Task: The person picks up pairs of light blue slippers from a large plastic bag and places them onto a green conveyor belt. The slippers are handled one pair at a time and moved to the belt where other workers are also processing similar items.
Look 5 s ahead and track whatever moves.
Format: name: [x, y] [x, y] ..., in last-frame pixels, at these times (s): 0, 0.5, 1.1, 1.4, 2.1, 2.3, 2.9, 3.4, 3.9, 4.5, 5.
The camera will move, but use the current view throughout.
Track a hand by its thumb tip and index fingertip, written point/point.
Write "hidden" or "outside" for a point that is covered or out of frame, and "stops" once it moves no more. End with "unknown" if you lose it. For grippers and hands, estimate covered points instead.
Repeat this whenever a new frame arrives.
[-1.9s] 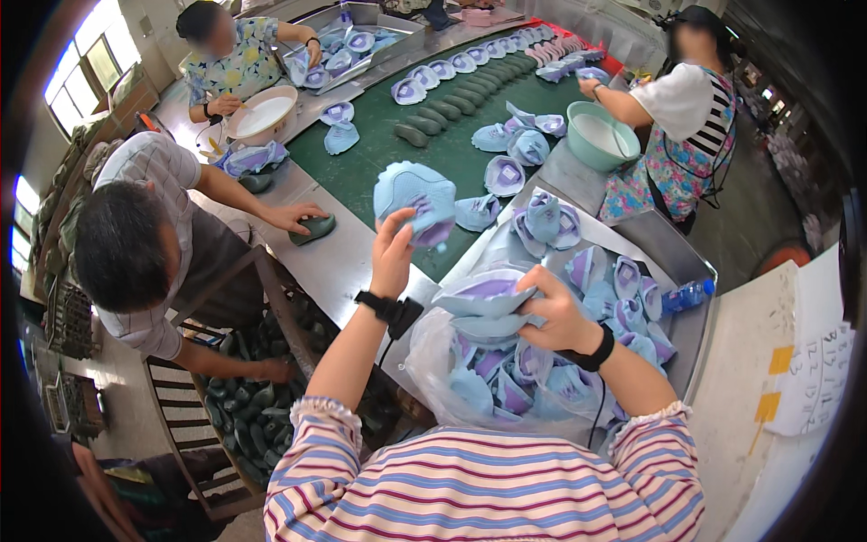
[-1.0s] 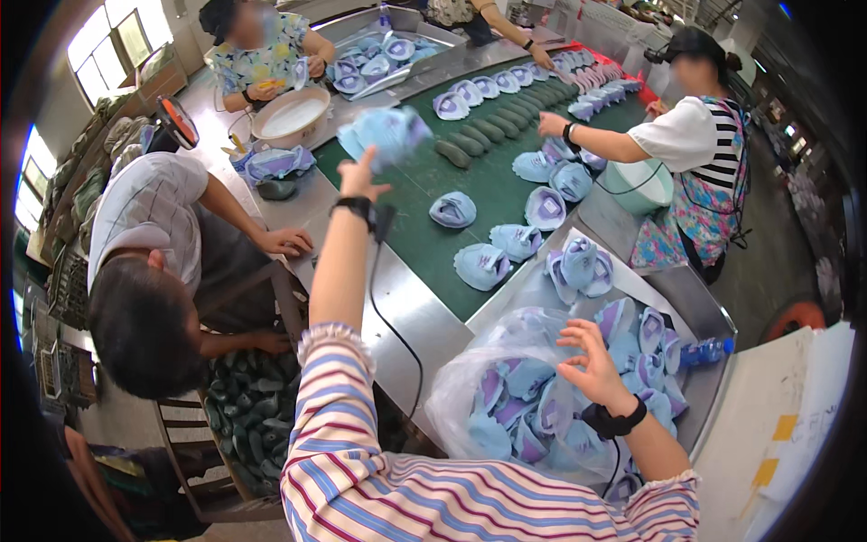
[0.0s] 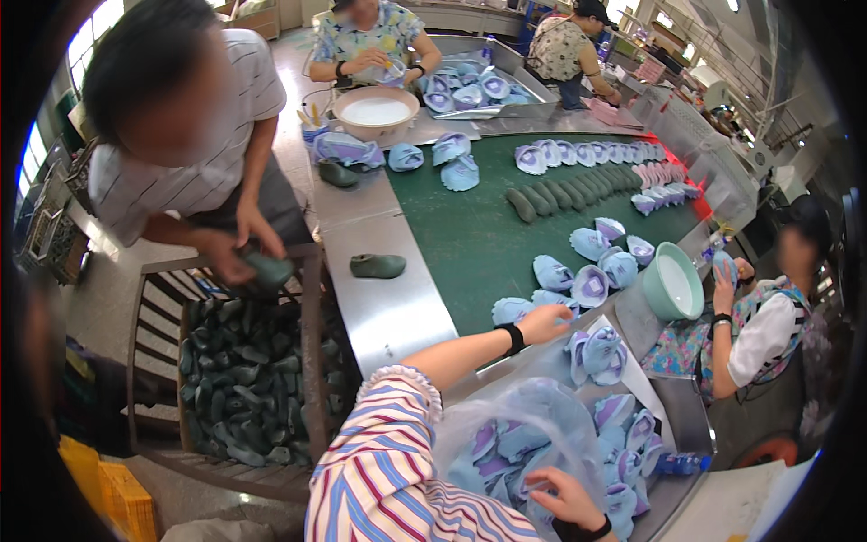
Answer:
large clear plastic bag: [515, 447] [505, 464] [513, 471] [516, 465] [531, 468] stops
light blue slipper pair: hidden hidden [455, 489] [457, 475] [470, 445] [470, 444] [501, 410] [495, 363] [467, 330] [554, 330] [554, 330]
light blue slipper pair: hidden hidden hidden hidden [478, 499] [483, 506] [498, 521] [520, 524] [552, 497] [583, 434] [545, 434]
left hand: [567, 327]/[570, 316] [441, 497]/[476, 470] [414, 507]/[433, 501] [437, 483]/[452, 459] [458, 454]/[456, 442] [463, 445]/[458, 432] [494, 423]/[497, 402] [482, 383]/[484, 359] [477, 311]/[467, 303] [542, 412]/[556, 402] [534, 426]/[538, 411]
right hand: [533, 495]/[530, 478] [540, 472]/[545, 447] [557, 513]/[553, 508] [472, 514]/[492, 487] [474, 517]/[471, 492] [479, 526]/[480, 496] outside/[492, 514] outside/[528, 508] [595, 501]/[585, 482] [616, 459]/[613, 428] [572, 459]/[590, 416]

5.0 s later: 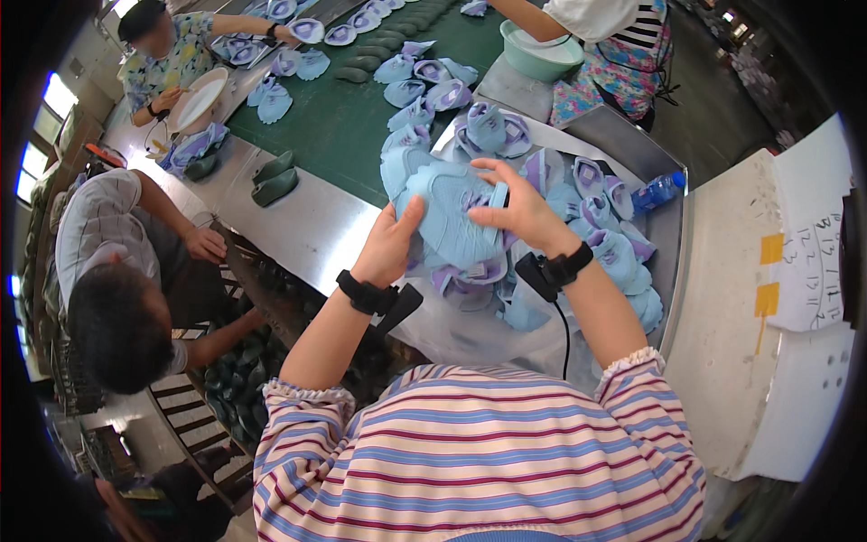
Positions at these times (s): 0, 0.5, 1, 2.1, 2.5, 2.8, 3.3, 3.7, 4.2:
large clear plastic bag: [488, 305] [488, 305] [488, 305] [469, 257] [478, 265] stops
light blue slipper pair: [450, 210] [425, 210] [435, 203] [288, 100] [288, 100] [288, 100] [288, 100] hidden hidden
light blue slipper pair: hidden hidden hidden hidden [467, 248] [460, 237] [523, 203] [540, 242] [549, 196]
left hand: [415, 202]/[425, 194] [379, 198]/[407, 187] [435, 218]/[429, 189] [457, 303]/[469, 268] [442, 238]/[440, 207] [432, 237]/[426, 215] [525, 246]/[518, 218] [491, 247]/[499, 230] [366, 203]/[386, 207]
right hand: [476, 209]/[474, 167] [456, 266]/[472, 187] [455, 233]/[467, 172] [496, 266]/[488, 259] [498, 244]/[494, 218] [471, 271]/[465, 242] [554, 194]/[535, 186] [573, 207]/[550, 205] [590, 178]/[551, 172]

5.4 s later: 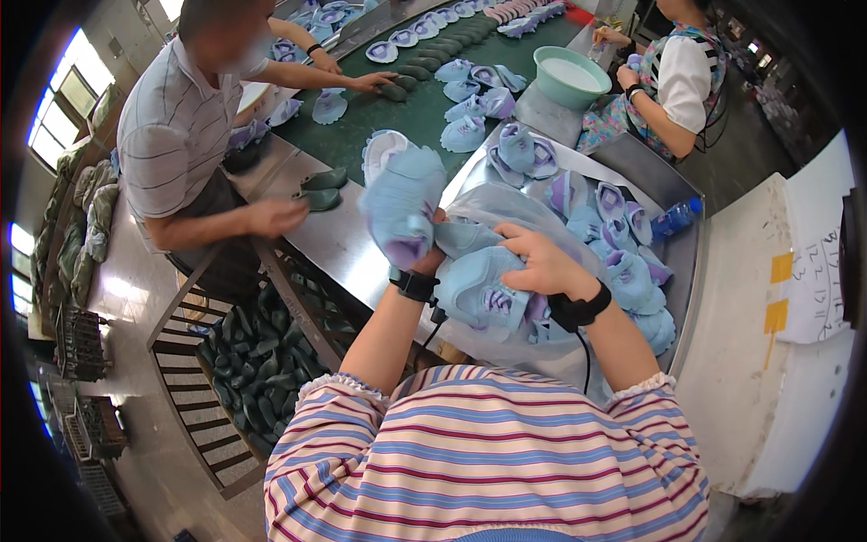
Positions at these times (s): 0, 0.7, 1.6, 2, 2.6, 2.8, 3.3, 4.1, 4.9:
large clear plastic bag: [515, 285] [515, 285] [515, 285] [515, 285] [515, 285] [515, 285] [489, 273] [499, 264] [506, 286]
light blue slipper pair: [481, 287] [512, 162] [508, 198] [508, 182] [312, 93] [320, 90] stops
light blue slipper pair: [402, 196] [405, 149] [472, 153] [455, 173] stops
light blue slipper pair: hidden hidden hidden hidden hidden hidden hidden [513, 262] [504, 289]
left hand: [432, 205]/[435, 200] [417, 157]/[407, 152] [444, 179]/[483, 175] [476, 180]/[471, 181] [324, 97]/[316, 109] [447, 149]/[457, 151] [449, 246]/[437, 239] [496, 276]/[490, 250] [508, 291]/[514, 254]
right hand: [507, 283]/[488, 263] [542, 161]/[523, 148] [534, 162]/[507, 151] [530, 168]/[519, 168] [485, 271]/[474, 267] [488, 279]/[482, 278] [530, 243]/[525, 224] [515, 224]/[517, 226] [502, 241]/[500, 223]

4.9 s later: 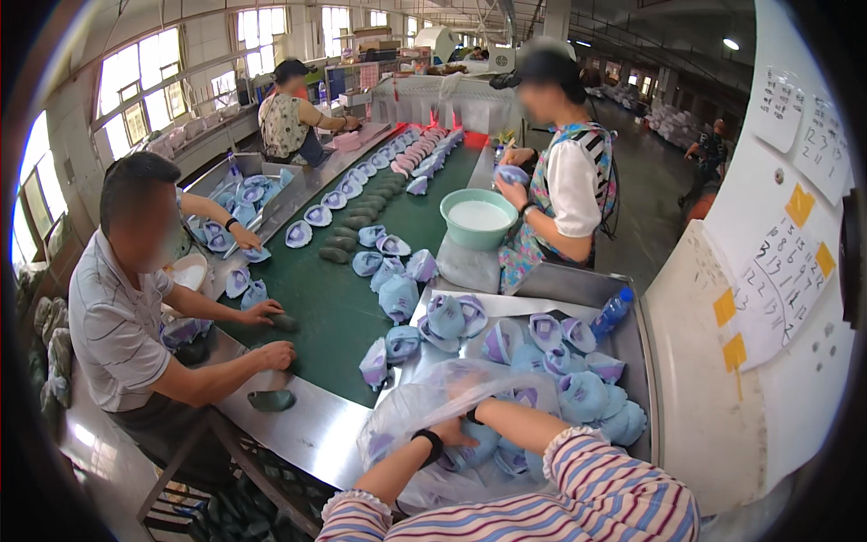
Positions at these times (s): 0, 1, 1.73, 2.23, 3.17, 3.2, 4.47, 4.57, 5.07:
light blue slipper pair: [471, 443] [386, 370] [406, 366] [362, 378] [330, 373] [329, 375] [431, 361] [390, 338] [267, 275]
light blue slipper pair: hidden [455, 437] [455, 414] [438, 410] [406, 335] [381, 347] stops
left hand: [476, 444]/[472, 409] [387, 386]/[377, 370] [414, 404]/[423, 406] [368, 406]/[378, 407] [321, 407]/[308, 394] [324, 405]/[310, 391] [414, 363]/[419, 361] [377, 336]/[384, 333] [399, 363]/[404, 359]
right hand: [456, 402]/[450, 386] [492, 430]/[484, 419] [455, 377]/[454, 357] [465, 423]/[464, 387] [411, 333]/[417, 288] [406, 333]/[416, 284] [440, 379]/[450, 343] [447, 381]/[452, 347] [451, 444]/[445, 444]

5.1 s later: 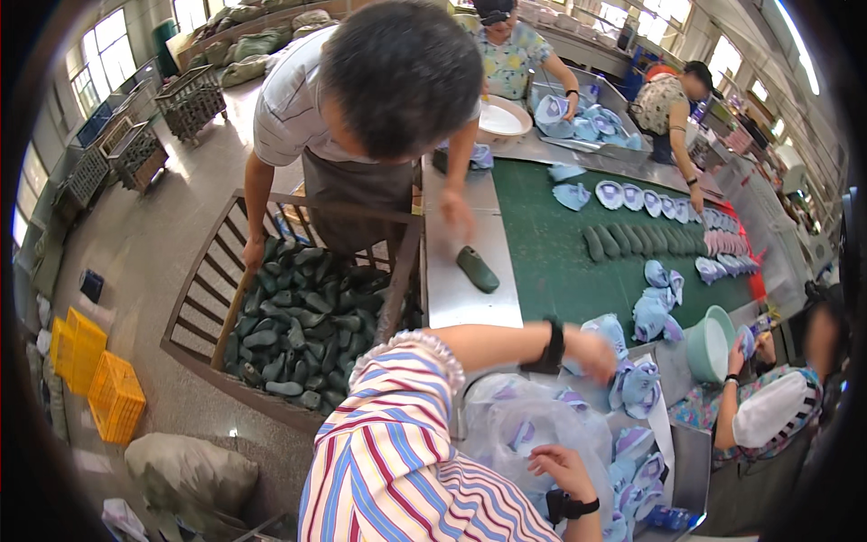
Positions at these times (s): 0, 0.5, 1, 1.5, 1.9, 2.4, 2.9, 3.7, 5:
large clear plastic bag: [535, 440] [536, 451] [524, 466] [534, 474] [561, 491] [577, 509] [577, 509] [577, 509] [554, 462]
light blue slipper pair: hidden hidden hidden hidden [530, 451] [540, 430] [573, 469] [628, 404] [632, 397]
light blue slipper: hidden hidden hidden hidden hidden hidden [566, 487] [639, 406] [647, 404]
left hand: [596, 373]/[599, 373] [477, 460]/[486, 454] [451, 450]/[456, 441] [466, 463]/[486, 453] [487, 444]/[503, 428] [514, 382]/[519, 377] [555, 438]/[560, 431] [613, 345]/[608, 350] [488, 397]/[504, 385]
right hand: [540, 459]/[535, 452] [582, 472]/[593, 455] [593, 475]/[610, 443] [559, 516]/[569, 487] [573, 470]/[591, 449] [527, 437]/[527, 432] [560, 458]/[557, 446] [643, 412]/[639, 404] [563, 435]/[574, 419]

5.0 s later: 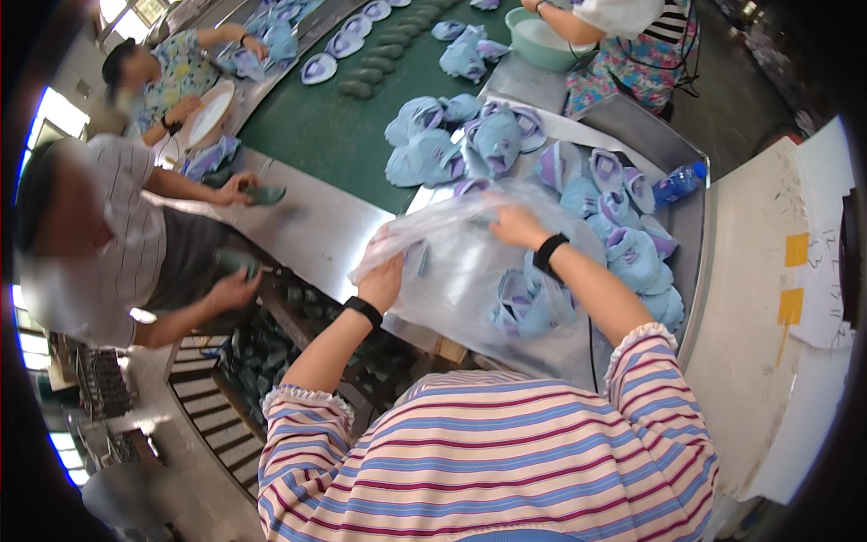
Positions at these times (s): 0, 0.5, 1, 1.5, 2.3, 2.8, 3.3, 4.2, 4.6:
large clear plastic bag: [467, 264] [481, 262] [486, 275] stops
light blue slipper: hidden hidden [463, 231] [535, 159] stops
light blue slipper pair: [526, 301] [526, 301] [526, 301] [520, 290] [446, 262] [482, 263] [488, 276] [431, 141] [295, 57]
left hand: [403, 269]/[401, 248] [428, 249]/[424, 240] [439, 223]/[442, 215] [514, 330]/[520, 299] [406, 263]/[434, 254] [437, 264]/[450, 240] [443, 282]/[469, 250] [435, 142]/[441, 139] [380, 91]/[391, 89]
right hand: [493, 228]/[488, 208] [486, 254]/[472, 218] [490, 218]/[482, 216] [532, 282]/[523, 268] [508, 309]/[498, 271] [503, 276]/[518, 214] [529, 281]/[527, 252] [552, 233]/[556, 214] [518, 277]/[509, 273]

